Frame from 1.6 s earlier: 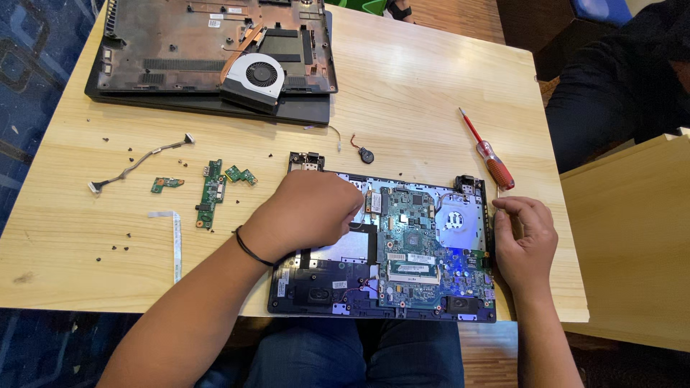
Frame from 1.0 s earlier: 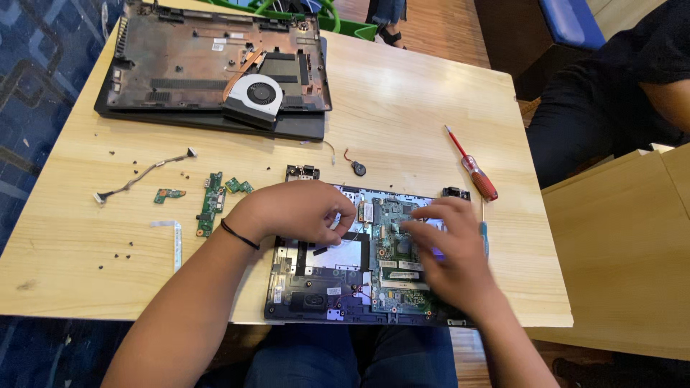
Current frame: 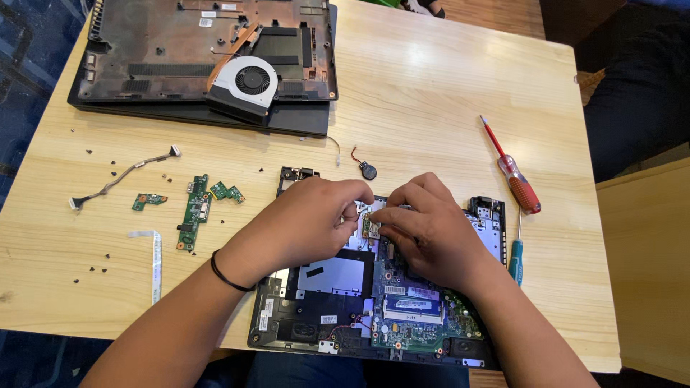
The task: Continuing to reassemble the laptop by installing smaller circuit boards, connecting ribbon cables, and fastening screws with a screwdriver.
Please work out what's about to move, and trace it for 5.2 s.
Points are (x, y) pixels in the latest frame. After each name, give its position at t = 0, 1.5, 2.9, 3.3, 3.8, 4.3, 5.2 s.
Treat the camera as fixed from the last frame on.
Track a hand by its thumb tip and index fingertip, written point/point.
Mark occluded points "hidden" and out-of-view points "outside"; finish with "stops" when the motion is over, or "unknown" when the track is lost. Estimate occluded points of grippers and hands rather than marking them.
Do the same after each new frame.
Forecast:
thin antenna wire: (357, 224) (357, 251) stops
left hand: (351, 221)/(365, 211) (354, 219)/(359, 220) (354, 219)/(357, 225) (353, 218)/(361, 224) (349, 223)/(351, 227) stops
right hand: (379, 227)/(376, 220) (388, 244)/(377, 242) stops

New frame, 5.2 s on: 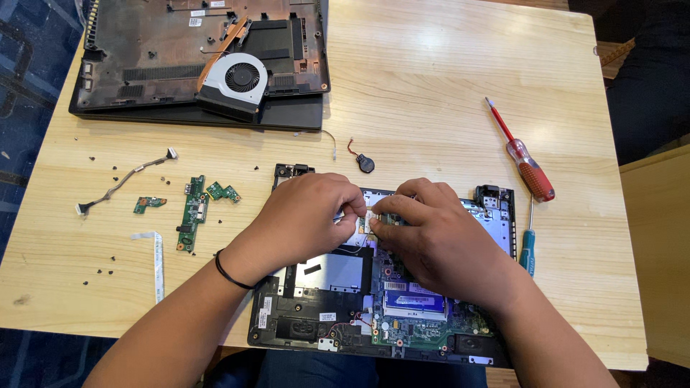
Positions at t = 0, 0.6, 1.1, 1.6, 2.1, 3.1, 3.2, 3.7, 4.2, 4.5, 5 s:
left hand: (348, 216)/(347, 222) (346, 216)/(357, 216) (345, 218)/(353, 219) (345, 218)/(352, 220) (345, 217)/(353, 216) (350, 225)/(351, 224) (354, 224)/(353, 224) (356, 232)/(361, 224) (368, 227)/(363, 223) (361, 239)/(366, 229) (343, 228)/(358, 226)
right hand: (384, 241)/(373, 239) (387, 241)/(371, 229) (386, 241)/(369, 228) (386, 241)/(368, 227) (384, 242)/(368, 227) (387, 243)/(370, 231) (386, 241)/(369, 232) (389, 240)/(373, 237) (386, 241)/(366, 234) (386, 240)/(376, 242) (382, 238)/(363, 225)

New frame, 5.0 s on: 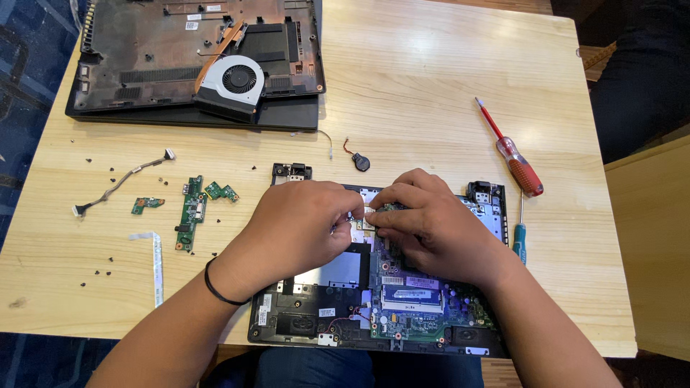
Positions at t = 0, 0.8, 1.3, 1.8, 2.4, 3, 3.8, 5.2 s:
red-handled screwdriver: (507, 149) (507, 149) (507, 149) (507, 149) (507, 149) (516, 120) (467, 141) (437, 185)
left hand: (339, 224)/(354, 222) (340, 230)/(347, 229) (342, 235)/(353, 228) (347, 232)/(350, 232) (259, 132)/(267, 132) (235, 163)/(251, 167) (300, 151)/(300, 141) (331, 185)/(346, 179)
right hand: (378, 231)/(359, 219) (381, 231)/(359, 222) (381, 233)/(362, 226) (378, 234)/(367, 231) (512, 157)/(529, 139) (513, 132)/(520, 129) (491, 156)/(500, 132) (489, 184)/(507, 163)

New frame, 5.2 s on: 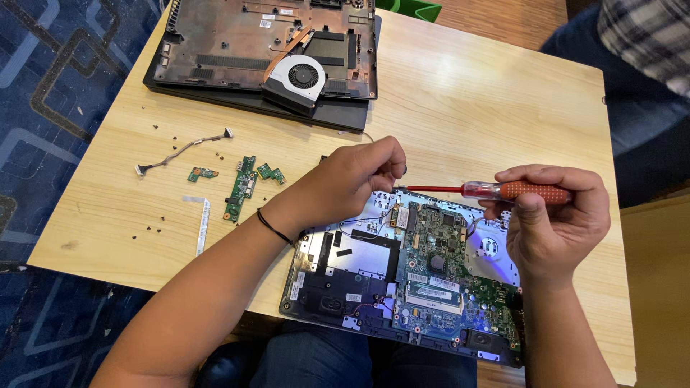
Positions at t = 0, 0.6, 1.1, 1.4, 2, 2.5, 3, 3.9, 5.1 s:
red-handled screwdriver: (483, 191) (491, 182) (493, 173) (439, 162) (413, 161) (388, 154) (402, 161) (409, 154) (389, 152)
tiny black screw: (395, 189) (407, 191) (426, 194) (388, 201) (381, 202) hidden hidden hidden hidden
left hand: (375, 182)/(393, 177) (395, 194)/(405, 179) (384, 242)/(381, 226) (382, 250)/(383, 228) (381, 254)/(381, 227) (379, 255)/(383, 227) (418, 187)/(414, 165) (446, 210)/(415, 184) (422, 189)/(415, 163)
right hand: (528, 197)/(543, 182) (501, 181)/(558, 161) (507, 174)/(559, 147) (454, 171)/(499, 129) (427, 177)/(468, 125) (423, 165)/(415, 148) (409, 165)/(451, 150) (440, 154)/(404, 140) (430, 154)/(400, 153)

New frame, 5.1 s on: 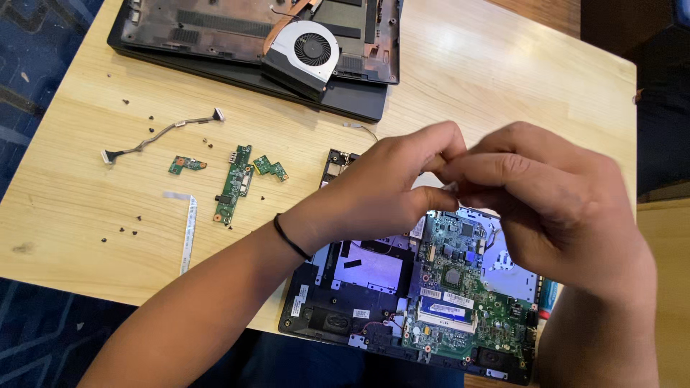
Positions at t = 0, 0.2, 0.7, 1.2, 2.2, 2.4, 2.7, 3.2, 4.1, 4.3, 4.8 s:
red-handled screwdriver: (453, 188) (464, 197) (464, 192) (472, 198) (462, 199) (478, 182) (469, 202) (460, 191) (457, 204) (468, 200) (463, 201)
left hand: (458, 208)/(453, 177) (468, 214)/(457, 192) (463, 204)/(461, 179) (461, 206)/(461, 187) (467, 217)/(459, 193) (477, 196)/(475, 170) (465, 204)/(482, 184) (455, 194)/(471, 162) (458, 187)/(498, 150) (472, 214)/(510, 144) (456, 180)/(494, 137)
right hand: (479, 172)/(445, 171) (492, 193)/(475, 193) (493, 175)/(464, 172) (468, 224)/(465, 168) (470, 211)/(468, 189) (437, 195)/(508, 182) (485, 189)/(468, 197) (452, 205)/(462, 152) (474, 201)/(457, 190) (451, 184)/(509, 194) (465, 197)/(468, 190)

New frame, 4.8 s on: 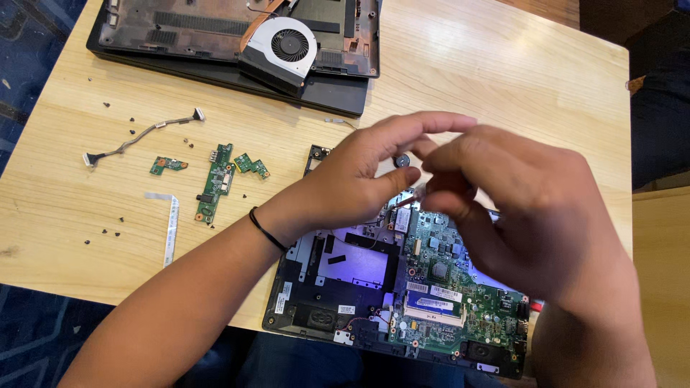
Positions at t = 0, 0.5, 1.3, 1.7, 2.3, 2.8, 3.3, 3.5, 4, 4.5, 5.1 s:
red-handled screwdriver: (431, 190) (500, 147) (553, 121) (568, 129) (558, 138) (629, 120) (614, 137) (594, 144) (593, 151) (556, 153) (558, 137)
tiny black screw: hidden hidden hidden hidden hidden hidden (429, 150) (423, 154) (423, 143) (416, 130) (409, 118)
left hand: (428, 170)/(466, 125) (417, 191)/(424, 179) (339, 87)/(340, 89) (224, 195)/(226, 190) (224, 196)/(233, 205) (385, 190)/(391, 180) (429, 137)/(426, 151) (424, 141)/(424, 154) (418, 126)/(421, 145) (412, 111)/(416, 129) (405, 107)/(413, 117)
right hand: (433, 186)/(437, 179) (530, 114)/(542, 105) (630, 78)/(638, 51) (586, 138)/(604, 99) (628, 91)/(597, 110) outside outside/(681, 95) outside/(665, 102) outside (670, 206)/(683, 149) (544, 150)/outside

